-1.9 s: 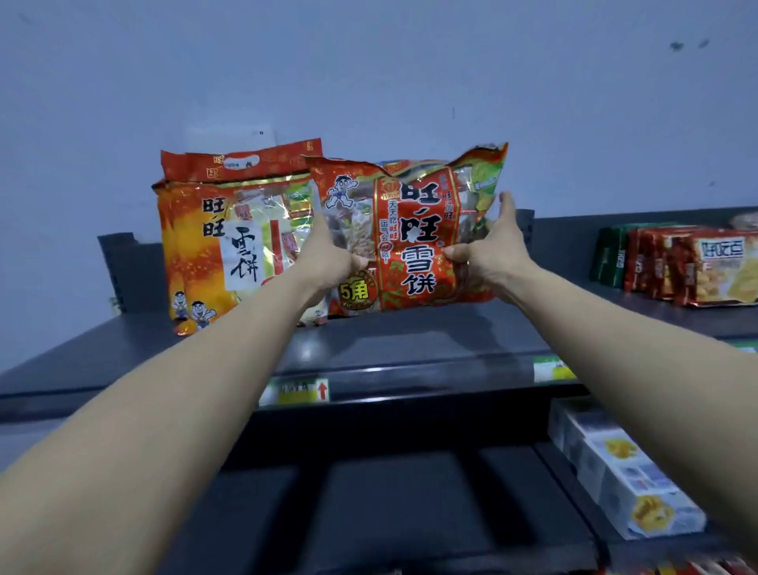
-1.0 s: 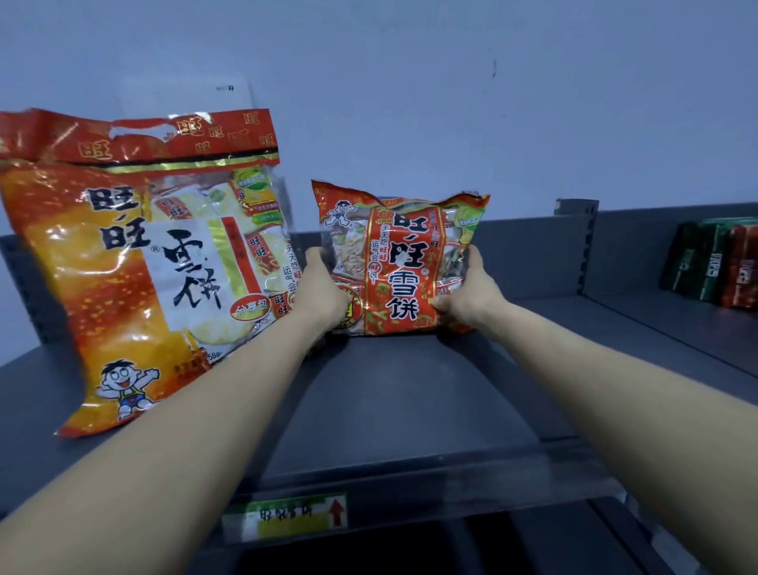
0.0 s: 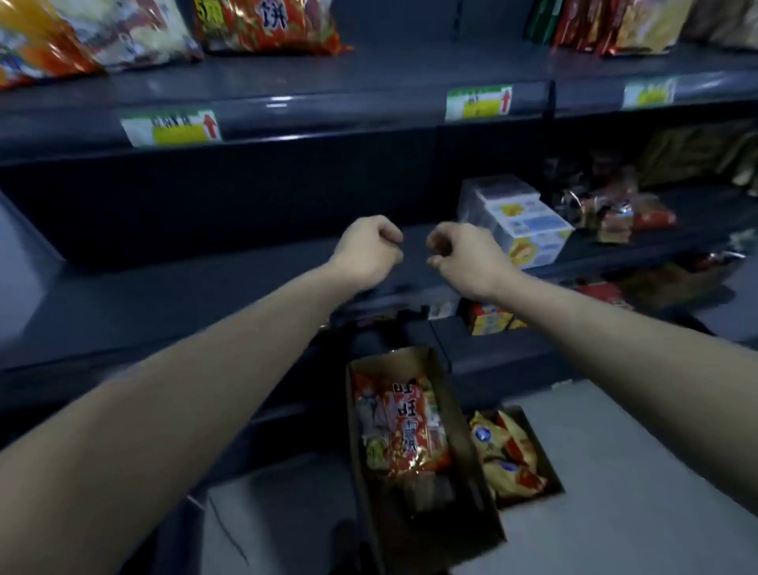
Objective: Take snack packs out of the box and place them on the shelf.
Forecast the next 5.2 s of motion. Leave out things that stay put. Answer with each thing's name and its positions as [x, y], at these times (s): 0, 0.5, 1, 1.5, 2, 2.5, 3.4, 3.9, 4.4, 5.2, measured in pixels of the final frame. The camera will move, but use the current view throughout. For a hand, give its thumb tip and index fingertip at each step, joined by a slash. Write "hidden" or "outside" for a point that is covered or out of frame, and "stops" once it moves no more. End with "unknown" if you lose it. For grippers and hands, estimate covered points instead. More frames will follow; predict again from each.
red snow cracker bag: [400, 424] [399, 417] [399, 419] [404, 418] [418, 351] [441, 188] outside outside outside outside
left hand: [396, 253]/[403, 244] [391, 410]/[388, 411] [396, 420]/[385, 412] [390, 410]/[386, 414] [382, 346]/[389, 341] [373, 196]/[369, 175] [162, 13]/outside [159, 14]/outside [301, 67]/[307, 39] [397, 426]/[396, 431]
right hand: [433, 256]/[428, 248] [428, 412]/[435, 418] [415, 429]/[424, 426] [419, 421]/[422, 418] [433, 362]/[437, 362] [467, 201]/[470, 197] outside [277, 21]/outside [368, 73]/[365, 43] [420, 422]/[427, 424]

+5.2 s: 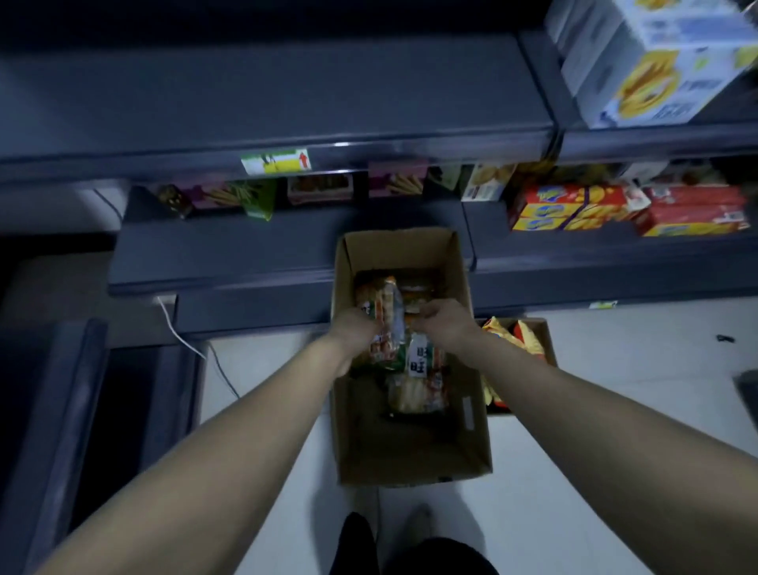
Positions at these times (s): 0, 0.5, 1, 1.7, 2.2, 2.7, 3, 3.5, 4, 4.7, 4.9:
yellow rice cracker pack: [384, 318] [379, 319] [381, 316] outside hidden hidden outside hidden hidden hidden hidden
left hand: [383, 322]/[382, 327] [379, 337]/[377, 335] [380, 336]/[383, 340] [523, 96]/[525, 51] unknown
right hand: [415, 322]/[425, 326] [392, 333]/[399, 332] [393, 325]/[393, 326] [598, 60]/[597, 34] unknown

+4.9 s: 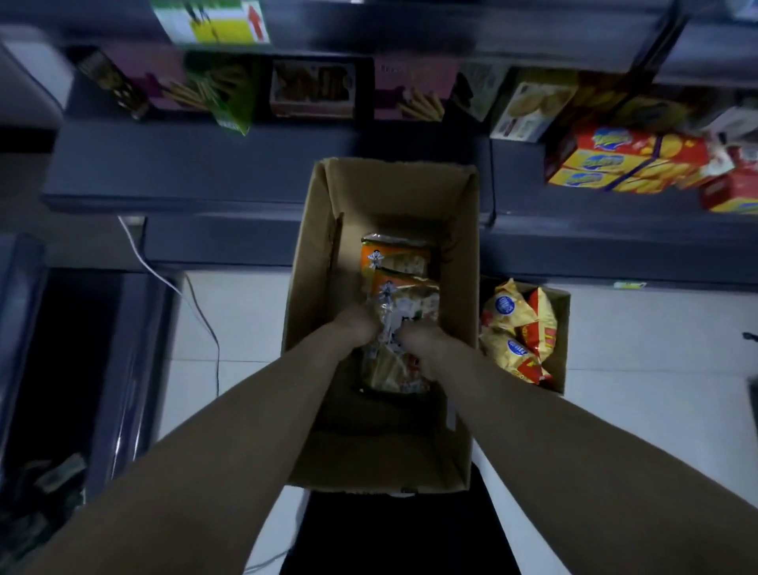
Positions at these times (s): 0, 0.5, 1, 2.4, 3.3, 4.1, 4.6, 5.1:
yellow rice cracker pack: [400, 333] [380, 332] [381, 283] hidden hidden hidden hidden hidden
yellow rice cracker pack: [397, 257] [397, 257] [397, 257] [397, 257] [397, 257] [397, 257] [388, 286] [387, 293]
left hand: [385, 320]/[382, 324] [377, 319]/[376, 315] [370, 261]/[381, 261] unknown
right hand: [404, 330]/[393, 330] [394, 323]/[386, 328] [394, 292]/[383, 289] unknown

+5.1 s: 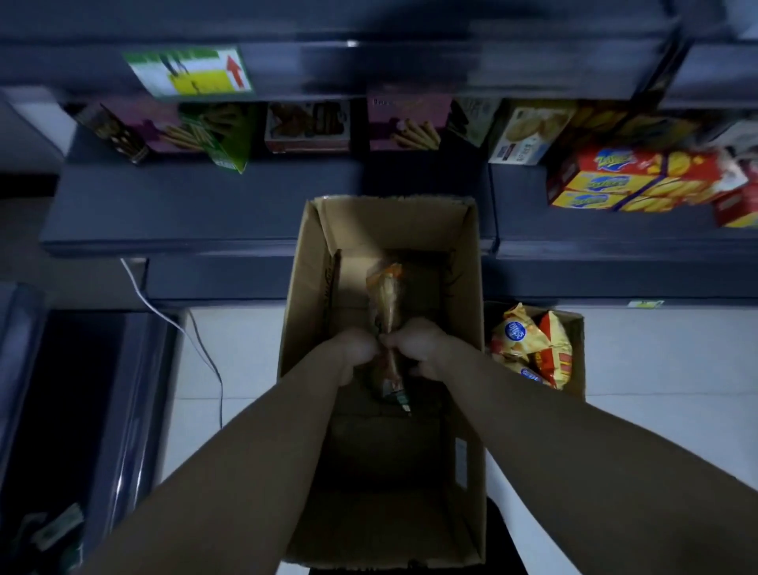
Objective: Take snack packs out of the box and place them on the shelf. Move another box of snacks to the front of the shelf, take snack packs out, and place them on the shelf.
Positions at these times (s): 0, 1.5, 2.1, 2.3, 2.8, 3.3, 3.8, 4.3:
long cardboard box: [385, 382] [385, 382] [385, 382] [385, 382] [385, 382] [383, 385] [429, 405] outside

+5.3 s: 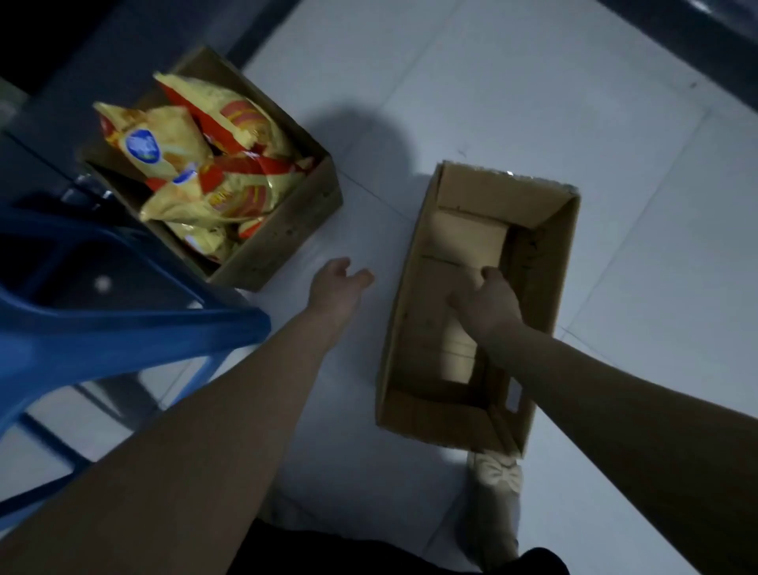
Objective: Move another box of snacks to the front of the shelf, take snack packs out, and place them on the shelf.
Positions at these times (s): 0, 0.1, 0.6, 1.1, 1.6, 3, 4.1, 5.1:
small square cardboard box: [213, 172] [213, 172] [210, 168] [230, 165] [227, 19] outside hidden hidden
yellow Copico chip bag: [225, 192] [225, 192] [225, 192] [224, 176] [193, 15] hidden hidden hidden
yellow Copico chip bag: [156, 142] [156, 142] [156, 142] [170, 128] outside hidden hidden hidden
yellow Copico chip bag: [227, 116] [227, 116] [227, 116] [247, 113] outside outside outside outside
yellow Copico chip bag: [201, 239] [201, 239] [201, 239] [199, 217] [168, 120] hidden hidden hidden
left hand: [373, 264]/[347, 255] [313, 244]/[306, 244] [225, 198]/[163, 236] [187, 158]/[195, 209] outside/[173, 130] unknown
right hand: [450, 292]/[480, 267] [404, 244]/[424, 226] [291, 153]/[318, 143] [321, 160]/[323, 158] [396, 1]/outside unknown

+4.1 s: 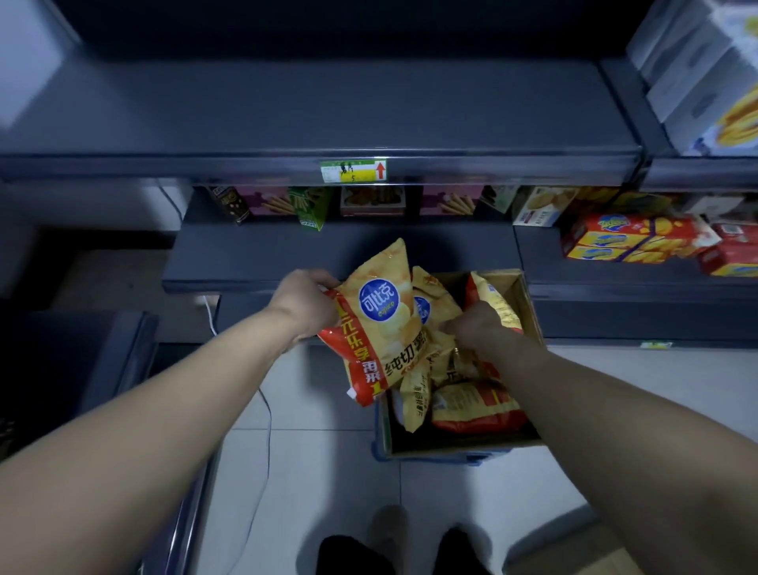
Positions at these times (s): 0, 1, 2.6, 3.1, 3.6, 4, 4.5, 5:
yellow Copico chip bag: [377, 322] hidden hidden hidden outside outside outside hidden
yellow Copico chip bag: [435, 314] hidden hidden hidden outside outside outside hidden
yellow Copico chip bag: [495, 306] [495, 306] [495, 306] [495, 306] [495, 306] [495, 306] [495, 306] [490, 330]
yellow Copico chip bag: [412, 397] [412, 397] [412, 397] [412, 397] [412, 397] [412, 397] [412, 397] [425, 375]

